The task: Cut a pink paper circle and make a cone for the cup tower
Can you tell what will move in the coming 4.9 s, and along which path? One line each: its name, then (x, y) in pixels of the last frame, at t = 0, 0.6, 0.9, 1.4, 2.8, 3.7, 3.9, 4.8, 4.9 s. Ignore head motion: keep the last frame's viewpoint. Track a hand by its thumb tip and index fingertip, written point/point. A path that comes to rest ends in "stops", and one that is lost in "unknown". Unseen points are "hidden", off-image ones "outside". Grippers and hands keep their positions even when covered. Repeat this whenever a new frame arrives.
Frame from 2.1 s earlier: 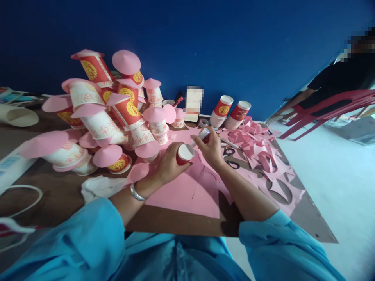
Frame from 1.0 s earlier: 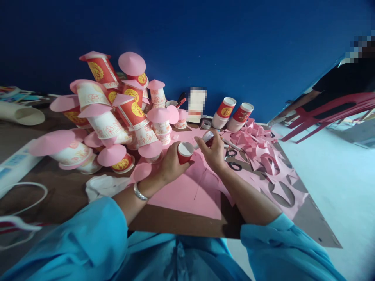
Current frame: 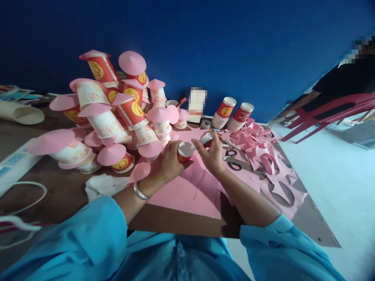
white glue stick: (206, 139) (206, 139) (206, 138) (206, 138) (207, 139) (202, 144) (203, 143) (198, 148) (198, 148)
right hand: (193, 138)/(203, 140) (193, 138)/(203, 141) (195, 137)/(205, 141) (194, 138)/(204, 141) (194, 138)/(203, 140) (191, 144)/(198, 144) (192, 143)/(200, 143) (187, 149)/(194, 149) (187, 149)/(194, 149)

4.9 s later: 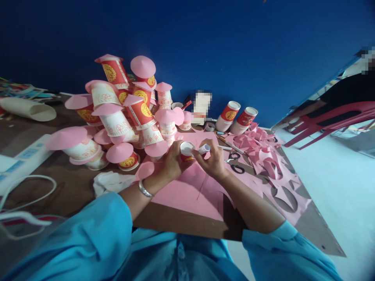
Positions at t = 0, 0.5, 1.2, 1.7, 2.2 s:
white glue stick: (203, 149) (203, 149) (205, 147) (208, 145) (216, 137)
right hand: (193, 150)/(199, 150) (193, 149)/(200, 148) (195, 147)/(202, 148) (198, 144)/(205, 144) (208, 133)/(212, 137)

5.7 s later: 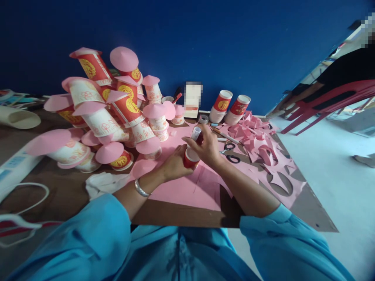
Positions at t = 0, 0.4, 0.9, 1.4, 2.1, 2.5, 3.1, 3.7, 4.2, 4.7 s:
short red paper cup: hidden (192, 158) (190, 156) (189, 154) (187, 152) (186, 151) (185, 150) stops
white glue stick: (196, 133) (200, 130) (201, 133) (205, 130) (209, 128) (205, 130) (204, 132) (204, 134) (195, 144) (201, 133)
right hand: (180, 137)/(193, 136) (185, 132)/(195, 129) (188, 131)/(197, 132) (193, 129)/(201, 131) (196, 125)/(205, 130) (193, 128)/(202, 133) (193, 131)/(202, 135) (192, 132)/(200, 137) (182, 144)/(190, 144) (198, 125)/(196, 137)

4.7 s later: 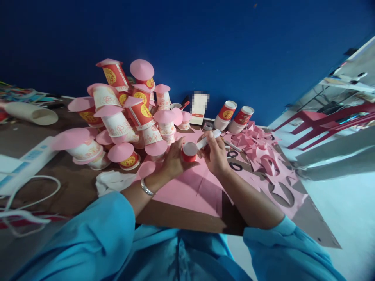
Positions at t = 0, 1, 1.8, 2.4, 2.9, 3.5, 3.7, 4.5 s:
white glue stick: (208, 139) (193, 155) (195, 160) (199, 161) (200, 159) (186, 156) stops
left hand: (198, 161)/(187, 139) (195, 161)/(198, 149) (189, 162)/(194, 153) (190, 168)/(200, 155) (194, 169)/(198, 150) (186, 156)/(188, 147) (185, 156)/(184, 141) (188, 160)/(177, 134)
right hand: (206, 132)/(203, 142) (197, 141)/(194, 155) (198, 153)/(194, 166) (203, 151)/(197, 165) (205, 152)/(197, 166) (197, 158)/(192, 167) (193, 164)/(195, 163) (194, 162)/(195, 163)

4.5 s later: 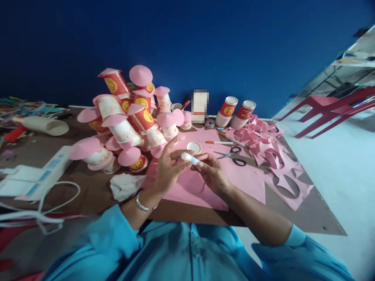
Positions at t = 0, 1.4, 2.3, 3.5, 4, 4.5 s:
white glue stick: (190, 159) (224, 132) (218, 136) (217, 137) (218, 137) (213, 138)
left hand: (192, 162)/(180, 137) (216, 189)/(225, 171) (223, 180)/(224, 164) (222, 180)/(227, 173) (179, 178)/(182, 172) (160, 177)/(155, 164)
right hand: (198, 163)/(199, 163) (227, 129)/(228, 132) (223, 134)/(222, 134) (222, 137)/(221, 135) (224, 140)/(222, 137) (220, 139)/(219, 136)

